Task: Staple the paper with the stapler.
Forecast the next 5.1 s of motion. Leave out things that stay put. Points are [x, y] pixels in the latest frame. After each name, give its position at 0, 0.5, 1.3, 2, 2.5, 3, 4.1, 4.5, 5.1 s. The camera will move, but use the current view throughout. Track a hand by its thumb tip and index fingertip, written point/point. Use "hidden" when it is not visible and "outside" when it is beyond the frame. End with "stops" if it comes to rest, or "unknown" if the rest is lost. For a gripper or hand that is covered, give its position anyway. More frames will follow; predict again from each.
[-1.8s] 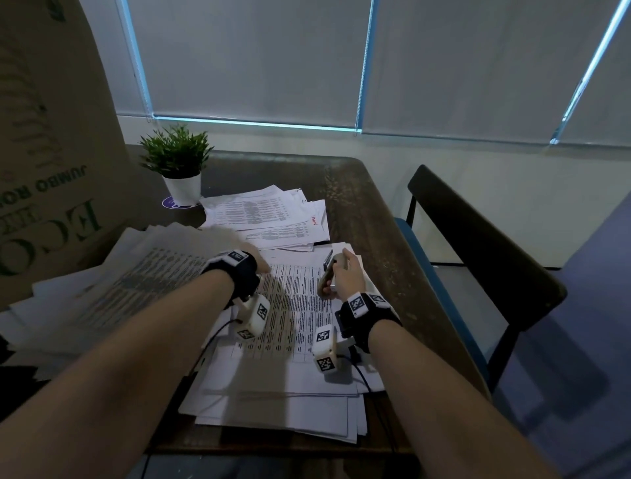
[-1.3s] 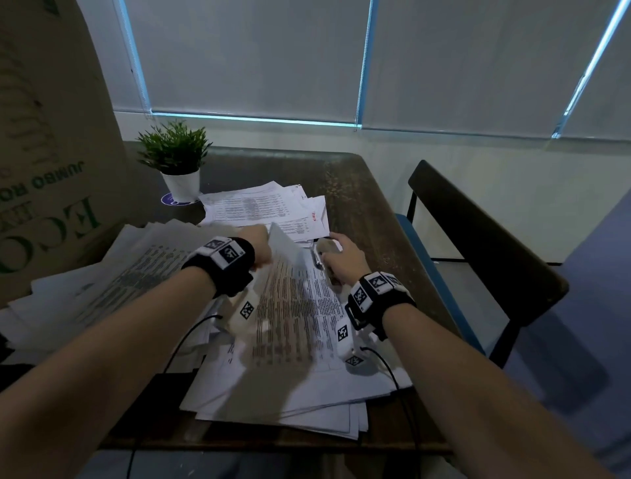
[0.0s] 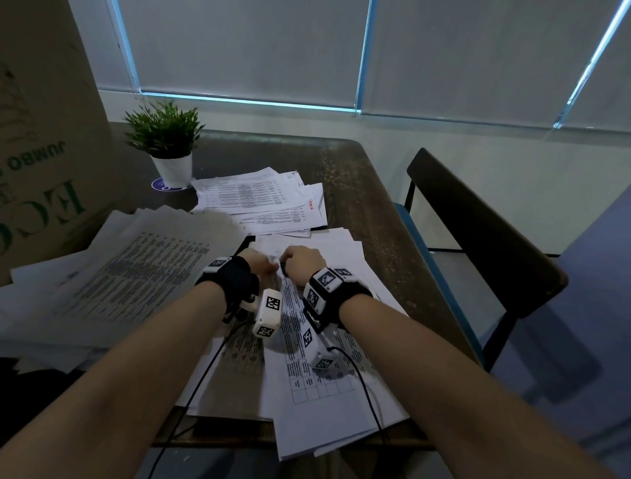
small metal stapler: [286, 269] [327, 260] [364, 254] [365, 253] [336, 248] [336, 253] [300, 267] [293, 266] [318, 247]
printed paper set: [321, 342] [318, 339] [322, 335] [323, 332] [208, 260] [136, 267] stops
printed paper set: [235, 358] [235, 358] [235, 358] [235, 358] [235, 358] [278, 322] [322, 341] [316, 340] [318, 338]
right hand: [289, 262]/[280, 258] [344, 243]/[330, 241] [378, 252]/[376, 235] [379, 252]/[380, 236] [351, 242]/[361, 239] [342, 245]/[354, 243] [302, 261]/[298, 245] [294, 255]/[292, 242] [330, 245]/[322, 243]

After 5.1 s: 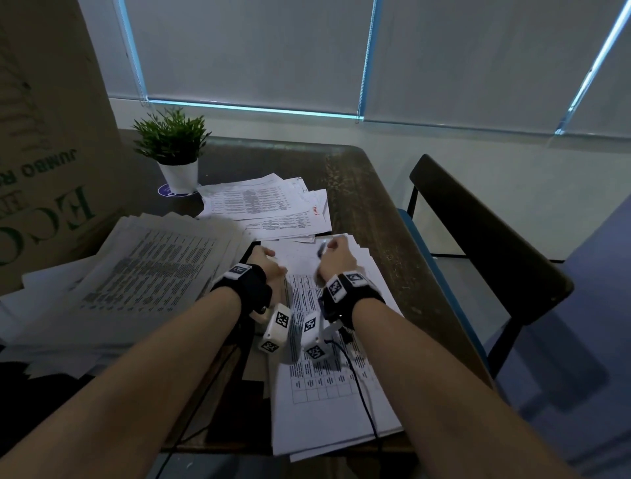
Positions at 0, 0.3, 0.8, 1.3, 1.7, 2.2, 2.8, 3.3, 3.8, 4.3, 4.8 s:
small metal stapler: [323, 253] [366, 262] [364, 264] [366, 263] [365, 264] [365, 264] [354, 251] [338, 267] [373, 262] [380, 264] [388, 261]
printed paper set: [323, 344] [328, 342] [330, 341] [330, 340] [330, 340] [333, 341] [231, 244] [169, 269] stops
printed paper set: hidden hidden hidden hidden hidden hidden [332, 335] [332, 335] [332, 335] [333, 336] [332, 300]
left hand: [286, 270]/[271, 258] [287, 265]/[283, 260] [274, 268]/[281, 244] [304, 265]/[286, 268] [288, 258]/[289, 254] [310, 281]/[311, 277] [219, 204]/[195, 199] [267, 254]/[262, 239] [285, 254]/[288, 242] [301, 274]/[283, 276] [303, 270]/[293, 275]
right hand: [335, 251]/[327, 249] [382, 253]/[375, 245] [379, 256]/[376, 242] [380, 255]/[375, 241] [381, 254]/[378, 244] [381, 255]/[379, 244] [369, 244]/[360, 231] [347, 257]/[341, 245] [379, 262]/[388, 250] [383, 261]/[391, 250] [388, 257]/[381, 254]

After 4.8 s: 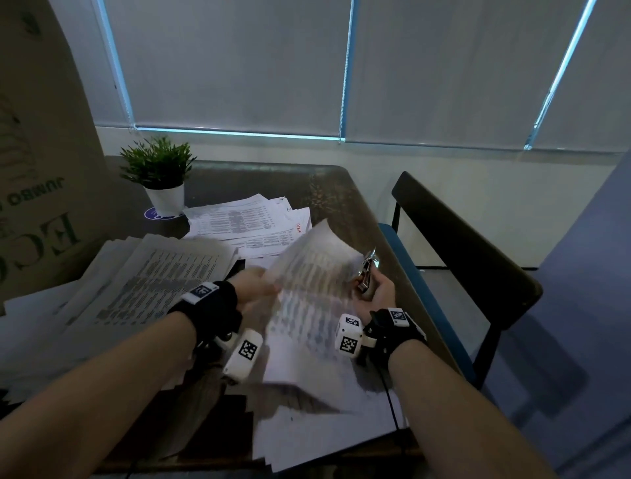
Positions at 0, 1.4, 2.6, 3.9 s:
small metal stapler: [367, 274] [280, 292] [273, 284] hidden
printed paper set: [311, 311] [131, 284] stops
printed paper set: [320, 425] [318, 363] [312, 354] [277, 290]
left hand: [284, 285]/[276, 290] [279, 305]/[254, 272] [277, 307]/[256, 276] [262, 248]/[250, 250]
right hand: [367, 269]/[360, 266] [277, 285]/[274, 268] [276, 280]/[273, 282] [367, 266]/[372, 255]

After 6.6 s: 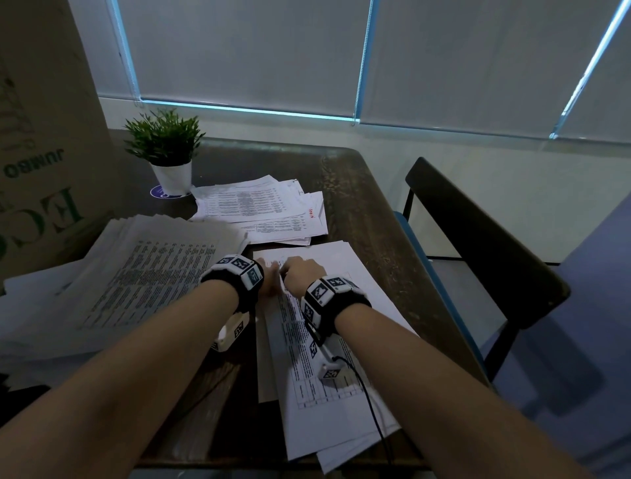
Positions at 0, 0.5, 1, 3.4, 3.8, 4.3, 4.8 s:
small metal stapler: [284, 273] [287, 277] [339, 260] [331, 258] [344, 261] [311, 255] [310, 269]
printed paper set: [325, 348] [325, 348] [322, 345] [162, 283] [139, 281] stops
printed paper set: hidden hidden hidden [301, 314] [307, 315] [317, 334] [315, 339]
left hand: [272, 279]/[270, 256] [276, 278]/[269, 262] [277, 282]/[272, 266] [213, 227]/[205, 214] [287, 256]/[260, 252] [284, 265]/[288, 265] [276, 261]/[282, 268]
right hand: [286, 270]/[286, 270] [288, 273]/[280, 274] [354, 251]/[342, 241] [338, 250]/[331, 262] [349, 255]/[341, 260] [306, 246]/[309, 243] [303, 261]/[297, 243]

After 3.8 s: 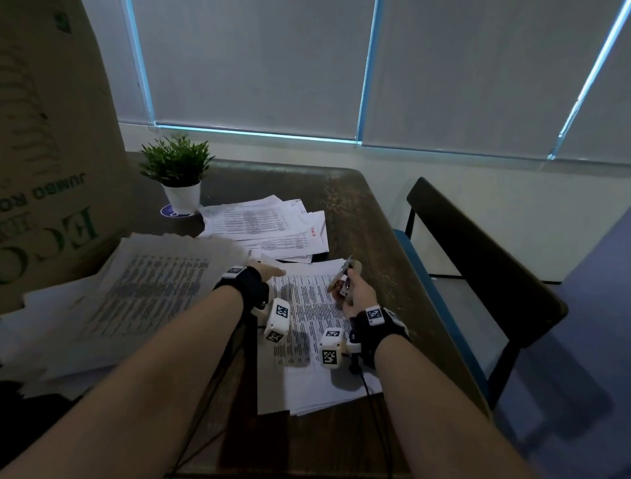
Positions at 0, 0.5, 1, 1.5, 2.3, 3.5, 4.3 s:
small metal stapler: [343, 278] [311, 272] [309, 285] [309, 281] [306, 275] [304, 276] [366, 270]
printed paper set: [308, 331] [317, 349] [315, 355] [314, 357] [316, 356] [317, 361] [323, 346]
left hand: [289, 273]/[263, 269] [286, 281]/[289, 282] [278, 278]/[284, 285] [287, 279]/[290, 278] [290, 283]/[292, 280] [287, 274]/[294, 272] [299, 295]/[296, 253]
right hand: [348, 272]/[340, 277] [307, 264]/[309, 261] [303, 278]/[298, 260] [307, 272]/[304, 254] [308, 266]/[300, 248] [304, 274]/[290, 267] [378, 271]/[390, 257]

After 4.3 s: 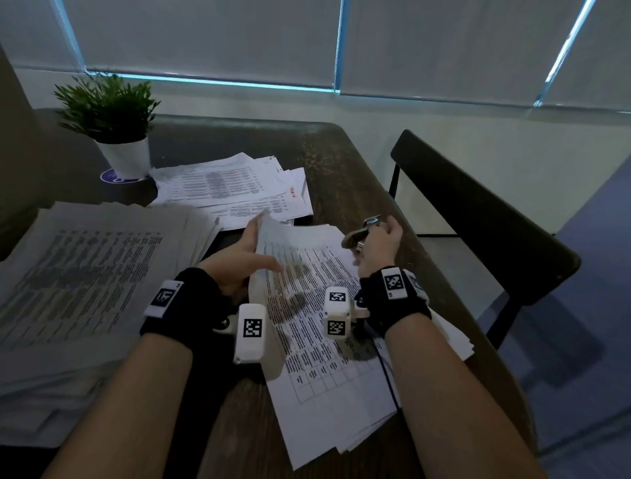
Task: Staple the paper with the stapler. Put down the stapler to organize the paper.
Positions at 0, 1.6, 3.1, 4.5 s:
small metal stapler: [361, 233] [339, 252] stops
printed paper set: [315, 326] [232, 293] stops
left hand: [282, 269]/[274, 217] [399, 222]/[357, 225] [410, 208]/[403, 201] [431, 245]/[407, 249]
right hand: [374, 233]/[387, 216] [463, 235]/[444, 253] [448, 236]/[424, 247] [445, 239]/[426, 244]

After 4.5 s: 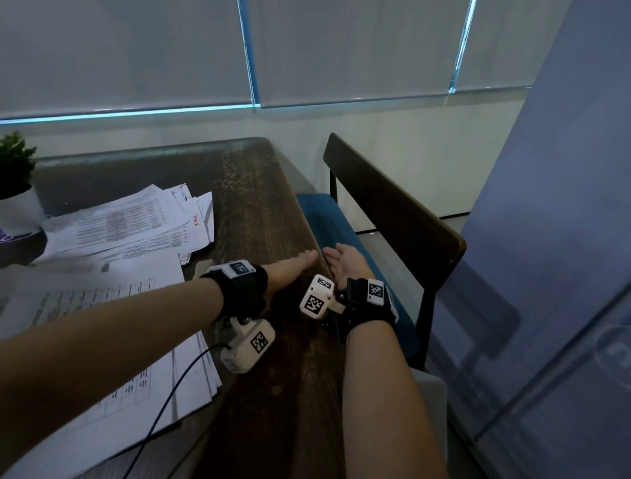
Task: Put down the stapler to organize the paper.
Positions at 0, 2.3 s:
left hand: [313, 256]/[302, 262] [391, 282]/[365, 292]
right hand: [336, 246]/[327, 251] [369, 303]/[352, 300]

